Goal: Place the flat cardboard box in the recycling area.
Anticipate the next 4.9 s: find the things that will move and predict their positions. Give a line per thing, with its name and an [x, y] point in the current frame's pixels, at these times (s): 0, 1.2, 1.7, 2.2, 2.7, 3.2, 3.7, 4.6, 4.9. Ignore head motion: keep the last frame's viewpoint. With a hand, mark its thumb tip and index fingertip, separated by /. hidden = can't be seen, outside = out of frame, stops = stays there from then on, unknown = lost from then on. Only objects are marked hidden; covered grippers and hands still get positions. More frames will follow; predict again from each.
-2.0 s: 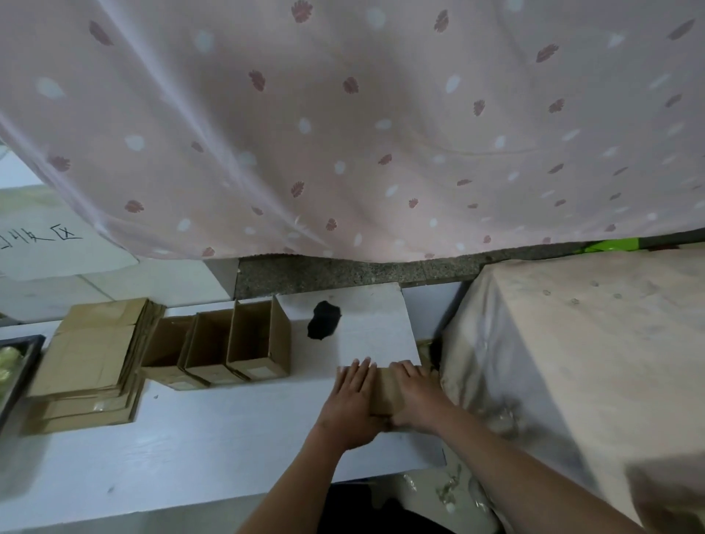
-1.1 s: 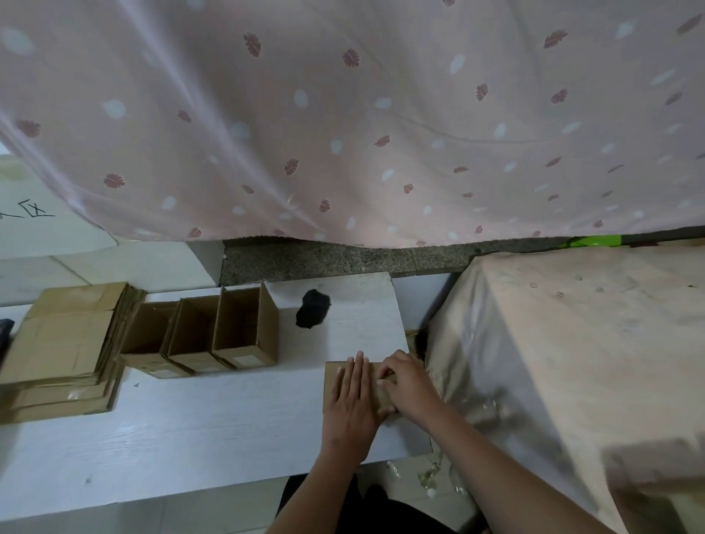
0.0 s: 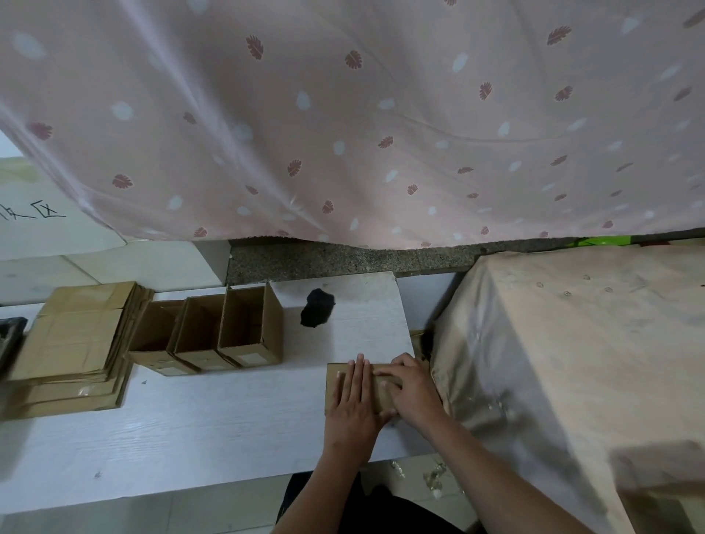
left hand: [394, 404]/[363, 376] [396, 404]/[365, 356] [388, 404]/[366, 360] [388, 403]/[363, 359] [392, 408]/[365, 359] [390, 402]/[365, 357] [394, 407]/[363, 360] [393, 404]/[363, 365] [396, 407]/[366, 357]
right hand: [386, 382]/[373, 369] [387, 381]/[386, 360] [377, 387]/[379, 355] [382, 385]/[381, 357] [379, 383]/[381, 376] [390, 397]/[387, 370] [395, 397]/[391, 380] [387, 382]/[391, 391] [389, 375]/[391, 374]

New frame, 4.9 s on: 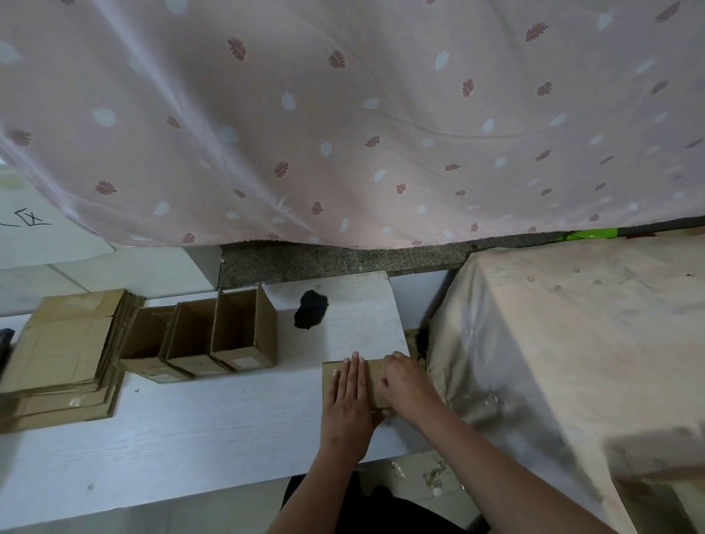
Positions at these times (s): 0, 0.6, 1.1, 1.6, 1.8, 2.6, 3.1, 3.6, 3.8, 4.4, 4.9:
strip of clear packing tape: hidden hidden hidden [417, 379] [405, 371] [387, 367] [370, 385] [379, 374] [381, 374] [383, 382] [400, 375]
left hand: [391, 404]/[359, 356] [388, 398]/[357, 353] [389, 399]/[356, 355] [387, 401]/[355, 356] [379, 400]/[354, 355] [367, 406]/[346, 354] [362, 399]/[342, 349] [383, 393]/[358, 352] stops
right hand: [383, 373]/[386, 372] [386, 378]/[382, 356] [406, 369]/[399, 371] [431, 380]/[434, 369] [417, 370]/[403, 355] [396, 360]/[386, 363] [366, 384]/[370, 383] [391, 368]/[375, 370] [393, 365]/[382, 368] [394, 375]/[390, 383] [395, 376]/[400, 373]

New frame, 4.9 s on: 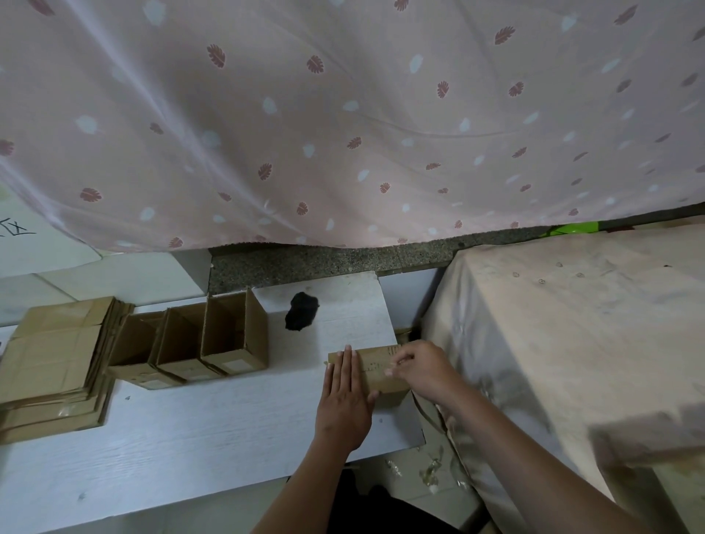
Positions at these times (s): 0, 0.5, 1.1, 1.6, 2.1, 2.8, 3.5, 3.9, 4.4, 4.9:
small brown cardboard box: [368, 374] [367, 375] [367, 375] [367, 374] [368, 374] [366, 376] [380, 366] [378, 363] [359, 377] [358, 374]
strip of clear packing tape: [389, 371] [378, 371] [388, 368] [390, 367] [405, 362] [417, 362] [406, 351] [391, 360] [379, 367] [384, 360]
left hand: [374, 387]/[350, 351] [373, 386]/[350, 350] [374, 386]/[350, 350] [374, 386]/[349, 350] [372, 386]/[348, 350] [373, 386]/[371, 351] [390, 387]/[380, 328] [374, 395]/[355, 340] [344, 402]/[319, 351] [376, 384]/[356, 346]
right hand: [384, 372]/[389, 368] [376, 373]/[371, 361] [387, 369]/[387, 363] [392, 366]/[384, 368] [398, 374]/[393, 361] [419, 367]/[406, 352] [406, 356]/[402, 353] [391, 363]/[390, 364] [386, 371]/[371, 359] [375, 367]/[381, 347]

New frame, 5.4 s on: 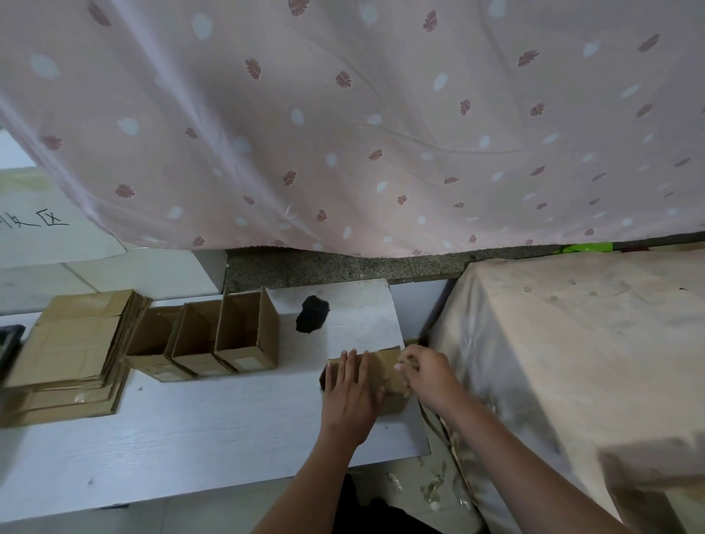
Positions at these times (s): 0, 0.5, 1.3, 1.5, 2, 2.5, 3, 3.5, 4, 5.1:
strip of clear packing tape: [401, 366] [344, 357] outside outside outside outside outside outside outside hidden
left hand: [379, 383]/[363, 349] [293, 378]/[273, 349] outside outside outside outside outside outside outside outside/[10, 393]
right hand: [398, 364]/[401, 366] [338, 365]/[338, 336] outside outside outside outside outside outside outside [15, 436]/[51, 428]

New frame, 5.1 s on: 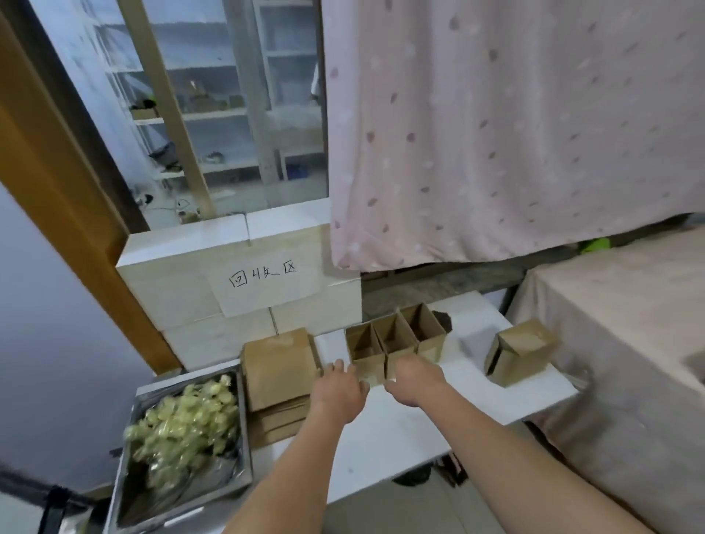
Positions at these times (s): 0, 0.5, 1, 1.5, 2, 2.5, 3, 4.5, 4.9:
small brown cardboard box: [521, 352] [521, 352] [521, 352] [520, 351] [505, 342] [487, 332] [494, 337] stops
left hand: [362, 379]/[350, 366] [501, 371]/[478, 362] [527, 363]/[505, 355] [505, 348]/[489, 354] [487, 329]/[489, 349] [496, 311]/[488, 332] [511, 320]/[498, 326] [500, 326]/[481, 332] [485, 320]/[479, 323]
right hand: [389, 378]/[398, 375] [520, 361]/[521, 349] [561, 350]/[558, 338] [534, 353]/[516, 313] [520, 341]/[503, 315] [513, 343]/[510, 315] [507, 307]/[511, 317] [507, 308]/[521, 298] [529, 314]/[520, 294]

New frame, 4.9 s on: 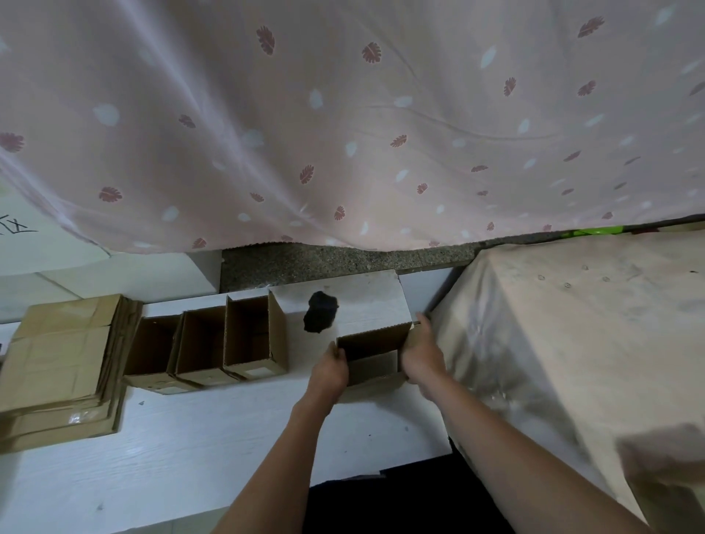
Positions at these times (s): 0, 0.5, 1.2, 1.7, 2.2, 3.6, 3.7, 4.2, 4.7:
small brown cardboard box: [372, 360] [378, 354] [378, 378] [366, 381] [364, 371] [372, 384] [372, 381] [369, 351] [298, 432]
left hand: [339, 348]/[340, 344] [361, 337]/[364, 352] [359, 387]/[317, 362] [355, 395]/[344, 365] [357, 383]/[347, 357] [359, 383]/[343, 350] [358, 390]/[333, 354] [351, 372]/[315, 376] [256, 472]/[242, 477]
right hand: [410, 350]/[415, 312] [418, 322]/[417, 332] [407, 386]/[418, 372] [388, 384]/[416, 360] [373, 377]/[375, 349] [381, 349]/[384, 349] [382, 346]/[385, 344] [400, 329]/[402, 326] [323, 419]/[328, 392]

